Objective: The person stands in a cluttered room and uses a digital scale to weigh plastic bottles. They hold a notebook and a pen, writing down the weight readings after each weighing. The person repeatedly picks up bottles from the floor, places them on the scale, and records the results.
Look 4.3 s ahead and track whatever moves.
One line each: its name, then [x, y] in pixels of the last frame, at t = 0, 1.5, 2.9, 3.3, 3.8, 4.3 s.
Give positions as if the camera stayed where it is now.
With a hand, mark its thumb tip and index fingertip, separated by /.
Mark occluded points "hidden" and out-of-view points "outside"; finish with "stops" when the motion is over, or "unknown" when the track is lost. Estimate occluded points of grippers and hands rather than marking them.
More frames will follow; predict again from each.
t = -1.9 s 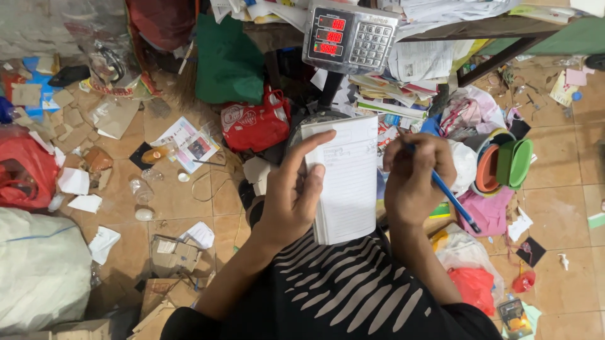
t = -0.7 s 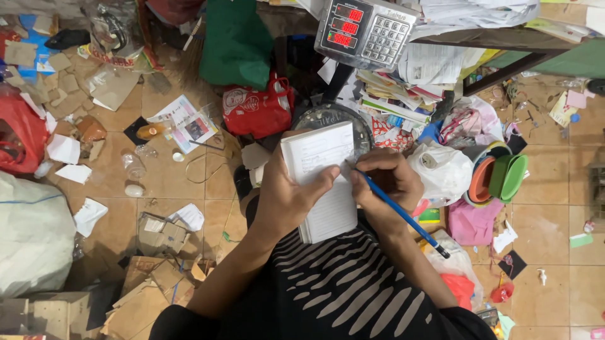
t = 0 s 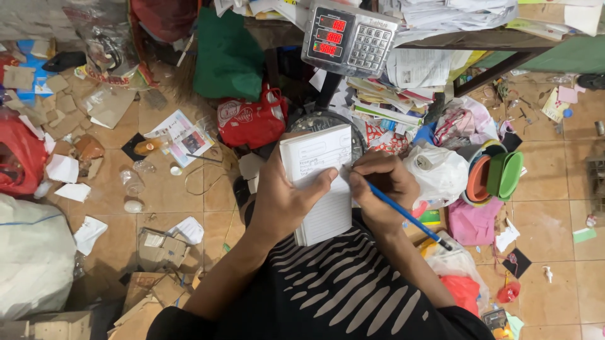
small white lined notebook: [320, 184] [314, 178] [185, 204] [122, 217] outside outside
blue pen: [399, 209] [394, 204] hidden hidden [183, 168] hidden
dark Jotun paint bucket with lid: [326, 129] [326, 129] [332, 156] [316, 153] [175, 206] [80, 228]
left hand: [334, 172]/[320, 142] [327, 165]/[314, 137] [166, 197]/[154, 191] [97, 216]/[89, 212] outside outside
right hand: [351, 176]/[361, 173] [351, 166]/[362, 166] [376, 179]/[366, 186] [365, 166]/[373, 166] [173, 187]/[185, 185] [80, 232]/[78, 228]

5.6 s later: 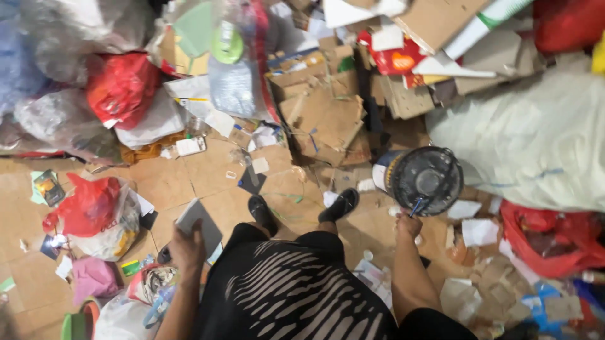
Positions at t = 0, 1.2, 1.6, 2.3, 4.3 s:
small white lined notebook: [199, 227] [133, 239] [122, 222] [52, 141] [120, 244]
blue pen: [416, 207] [280, 152] [262, 122] [162, 128] hidden
dark Jotun paint bucket with lid: [420, 179] [426, 165] stops
left hand: [198, 220]/[184, 219] [123, 239]/[120, 244] [120, 220]/[117, 227] [48, 135]/[49, 135] [132, 239]/[141, 250]
right hand: [400, 211]/[401, 206] [275, 161]/[277, 162] [256, 131]/[260, 133] [154, 132]/[158, 134] [136, 316]/[142, 314]

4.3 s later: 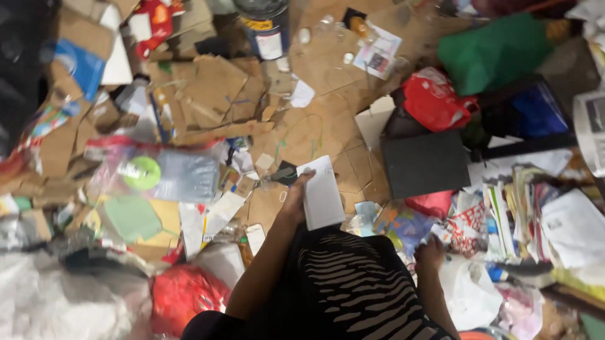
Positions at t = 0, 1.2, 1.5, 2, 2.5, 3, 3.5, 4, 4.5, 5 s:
small white lined notebook: [321, 193] [371, 112] [345, 43] outside outside outside outside outside outside outside
blue pen: hidden [406, 146] [423, 78] [408, 29] outside outside outside outside outside outside
left hand: [312, 173]/[327, 174] [387, 93]/[389, 105] [351, 23]/[351, 29] outside outside outside outside outside outside outside
right hand: [429, 236]/[427, 234] [403, 161]/[407, 160] [424, 91]/[428, 88] [410, 34]/[412, 36] outside outside outside outside outside outside

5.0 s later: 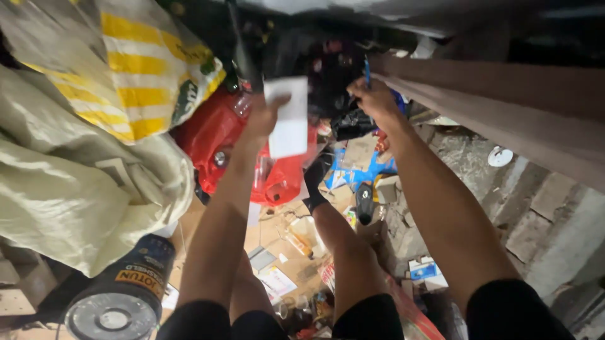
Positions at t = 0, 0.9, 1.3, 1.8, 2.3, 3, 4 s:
small white lined notebook: [286, 117] outside outside outside outside outside outside
blue pen: [367, 75] [318, 298] outside outside outside outside outside
black plastic bag of bottles: [317, 68] [257, 231] [215, 280] outside outside outside outside
left hand: [288, 97]/[292, 95] outside/[194, 334] outside outside outside outside outside
right hand: [352, 92]/[353, 95] [294, 310]/[291, 308] outside outside outside outside outside

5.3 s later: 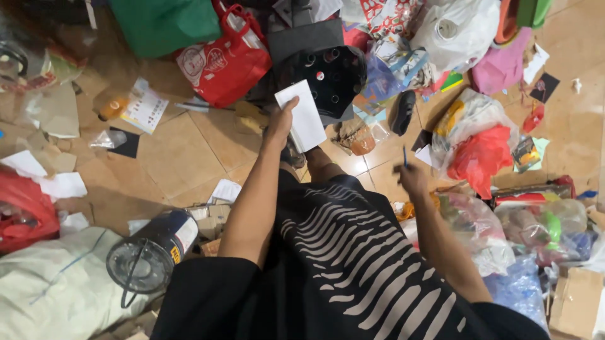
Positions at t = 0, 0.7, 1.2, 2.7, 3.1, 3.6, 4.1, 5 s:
small white lined notebook: [302, 115] [223, 204] [242, 177] [290, 185] [241, 203] [259, 202] [275, 192] [298, 151]
blue pen: [406, 160] [391, 187] [379, 173] [391, 130] [339, 110] [299, 66] [294, 64] [450, 44]
left hand: [296, 99]/[299, 99] [211, 191]/[211, 198] [229, 170]/[229, 168] [272, 180]/[270, 163] [217, 198]/[220, 184] [235, 197]/[237, 191] [253, 183]/[259, 178] [280, 136]/[285, 130]
right hand: [400, 166]/[394, 167] [386, 196]/[382, 194] [380, 175]/[379, 178] [392, 141]/[392, 141] [338, 119]/[340, 124] [302, 75]/[301, 71] [301, 77]/[304, 69] [430, 64]/[425, 74]

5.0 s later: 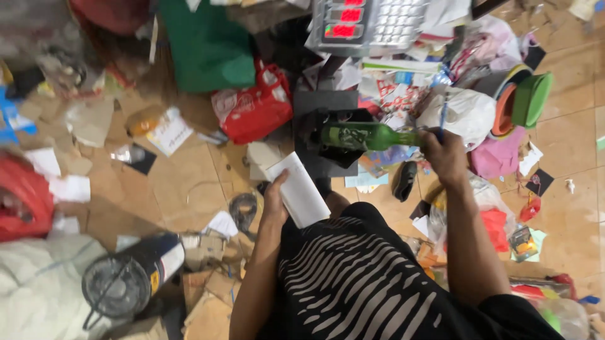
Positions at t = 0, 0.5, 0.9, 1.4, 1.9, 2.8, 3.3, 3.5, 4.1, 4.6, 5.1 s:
small white lined notebook: [298, 190] [345, 150] [325, 168] [316, 186] [318, 194] [319, 162] [303, 158] [302, 157] [279, 163] [277, 193] [292, 210]
blue pen: [442, 119] [520, 145] [486, 114] [453, 93] [446, 110] [423, 135] [340, 123] [330, 125] [395, 192] [391, 172] [373, 185]
green glass bottle: [371, 136] [419, 136] [397, 139] [378, 142] [376, 152] [369, 133] [326, 128] [317, 132] hidden hidden hidden
left hand: [284, 172]/[289, 168] [336, 128]/[347, 130] [313, 151]/[321, 146] [300, 172]/[306, 164] [302, 179]/[308, 174] [323, 144]/[319, 142] [297, 138]/[306, 141] [296, 139]/[304, 142] [265, 149]/[270, 151] [257, 192]/[266, 185] [272, 210]/[274, 198]
right hand: [425, 132]/[420, 141] [495, 142]/[483, 154] [469, 116]/[462, 130] [442, 110]/[428, 109] [430, 122]/[429, 130] [409, 140]/[413, 142] [334, 134]/[344, 130] [327, 134]/[331, 131] [392, 202]/[397, 209] [396, 183]/[396, 188] [383, 197]/[378, 198]

